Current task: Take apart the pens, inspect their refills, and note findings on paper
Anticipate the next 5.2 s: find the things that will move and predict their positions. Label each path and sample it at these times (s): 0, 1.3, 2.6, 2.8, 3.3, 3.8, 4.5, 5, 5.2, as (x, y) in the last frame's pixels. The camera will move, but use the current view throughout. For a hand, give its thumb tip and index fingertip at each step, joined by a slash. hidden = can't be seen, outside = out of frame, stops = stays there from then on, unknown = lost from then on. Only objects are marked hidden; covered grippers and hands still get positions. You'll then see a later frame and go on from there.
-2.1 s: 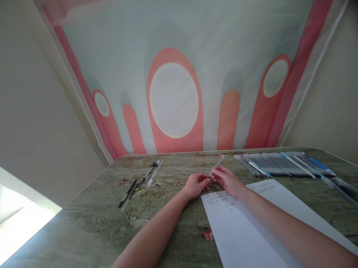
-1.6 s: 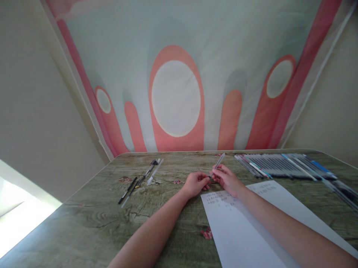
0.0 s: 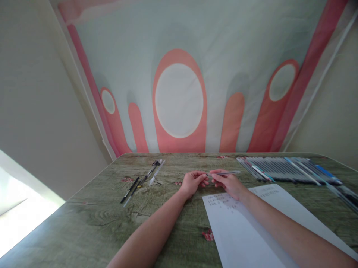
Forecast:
left hand: (206, 175)/(207, 176) (208, 177)/(208, 175) (204, 174)/(206, 182) (203, 173)/(205, 182) (203, 172)/(205, 183) (207, 177)/(207, 180) (209, 178)/(209, 182) (207, 177)/(208, 182) (209, 178)/(208, 177)

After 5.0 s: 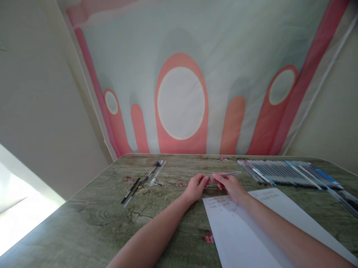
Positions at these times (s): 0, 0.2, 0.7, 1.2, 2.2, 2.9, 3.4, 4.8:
clear pen with dark grip: (224, 175) (224, 175) (224, 174) (224, 174) (224, 174) (224, 173) (223, 173) (230, 167)
left hand: (208, 178)/(209, 183) (210, 180)/(209, 179) (207, 178)/(209, 183) (206, 176)/(209, 183) (210, 181)/(209, 177) (209, 180)/(210, 184) (209, 181)/(209, 181) (226, 204)/(225, 193)
right hand: (216, 176)/(213, 180) (215, 176)/(213, 179) (216, 176)/(213, 178) (216, 175)/(213, 178) (216, 175)/(214, 179) (216, 175)/(214, 180) (216, 175)/(214, 180) (228, 167)/(223, 163)

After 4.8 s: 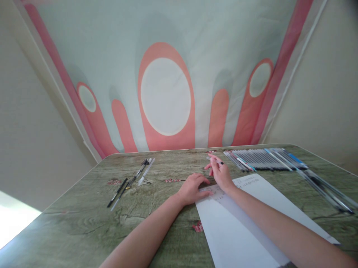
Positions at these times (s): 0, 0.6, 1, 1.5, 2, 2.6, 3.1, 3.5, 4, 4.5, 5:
clear pen with dark grip: (216, 159) (231, 174) (238, 179) (238, 179) (238, 179) (238, 179) (239, 179) (239, 179) (240, 177) (217, 164) (218, 165)
left hand: (213, 195)/(212, 185) (211, 195)/(209, 186) (211, 194)/(209, 186) (210, 195)/(208, 186) (211, 194)/(209, 186) (211, 194)/(209, 187) (210, 194)/(209, 187) (210, 194)/(209, 187) (210, 195)/(208, 187) (210, 198)/(208, 189) (174, 185)/(175, 176)
right hand: (213, 160)/(209, 156) (224, 171)/(222, 174) (227, 181)/(230, 185) (227, 182)/(230, 186) (228, 182)/(231, 186) (228, 183)/(231, 186) (228, 183)/(231, 186) (229, 182)/(232, 186) (230, 178)/(232, 182) (213, 161)/(211, 163) (215, 165)/(215, 165)

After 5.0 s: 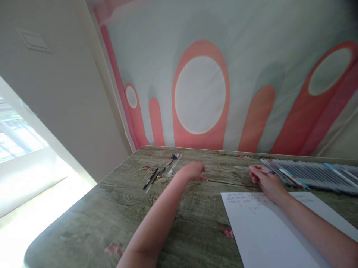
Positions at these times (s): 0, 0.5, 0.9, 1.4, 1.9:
left hand: (203, 181)/(204, 172) (172, 175)/(173, 172) (173, 176)/(173, 174) (195, 168)/(194, 168) (228, 177)/(222, 175)

